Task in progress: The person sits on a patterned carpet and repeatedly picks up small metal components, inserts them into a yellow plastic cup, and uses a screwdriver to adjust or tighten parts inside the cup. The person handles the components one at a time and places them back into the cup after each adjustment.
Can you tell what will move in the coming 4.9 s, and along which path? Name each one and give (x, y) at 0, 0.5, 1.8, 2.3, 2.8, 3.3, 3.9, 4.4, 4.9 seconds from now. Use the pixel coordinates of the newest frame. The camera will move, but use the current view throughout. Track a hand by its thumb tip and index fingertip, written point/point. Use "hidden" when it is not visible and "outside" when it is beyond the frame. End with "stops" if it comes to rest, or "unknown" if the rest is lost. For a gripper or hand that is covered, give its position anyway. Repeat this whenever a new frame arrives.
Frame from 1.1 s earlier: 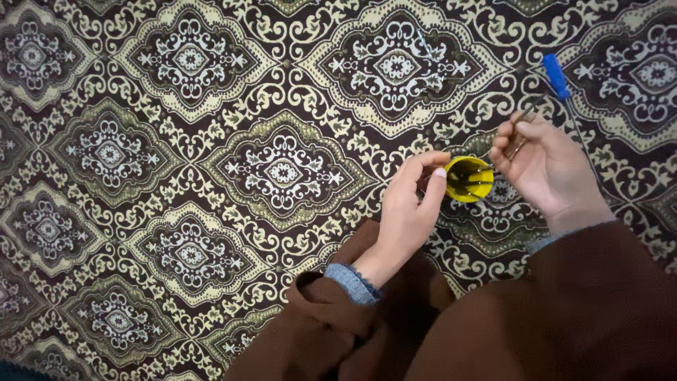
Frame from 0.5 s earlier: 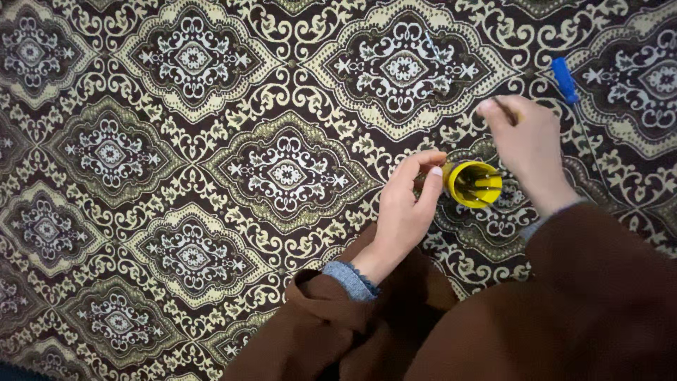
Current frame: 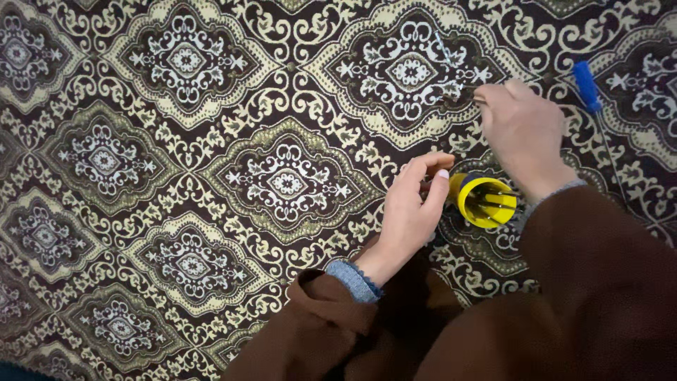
yellow plastic cup: (486, 201) (486, 201) (486, 201) (484, 201) (509, 198) (513, 196) (512, 200) (486, 201) (475, 199)
thin metal screwdriver bit: (477, 99) (484, 86) hidden hidden hidden hidden hidden hidden hidden
thin metal screwdriver bit: hidden hidden (547, 212) (540, 211) (557, 225) (574, 199) (568, 206) (528, 199) (469, 98)
left hand: (443, 174)/(448, 156) (448, 172)/(453, 157) (447, 207)/(451, 189) (489, 224)/(482, 173) (516, 223)/(516, 171) (517, 226)/(517, 167) (518, 231)/(511, 169) (495, 231)/(486, 170) (433, 176)/(435, 156)
right hand: (479, 102)/(480, 97) (489, 92)/(493, 89) (568, 182)/(555, 194) (607, 173)/(557, 199) (631, 162)/(599, 204) outside/(611, 210) (642, 194)/(588, 219) (549, 175)/(547, 161) (462, 103)/(464, 90)

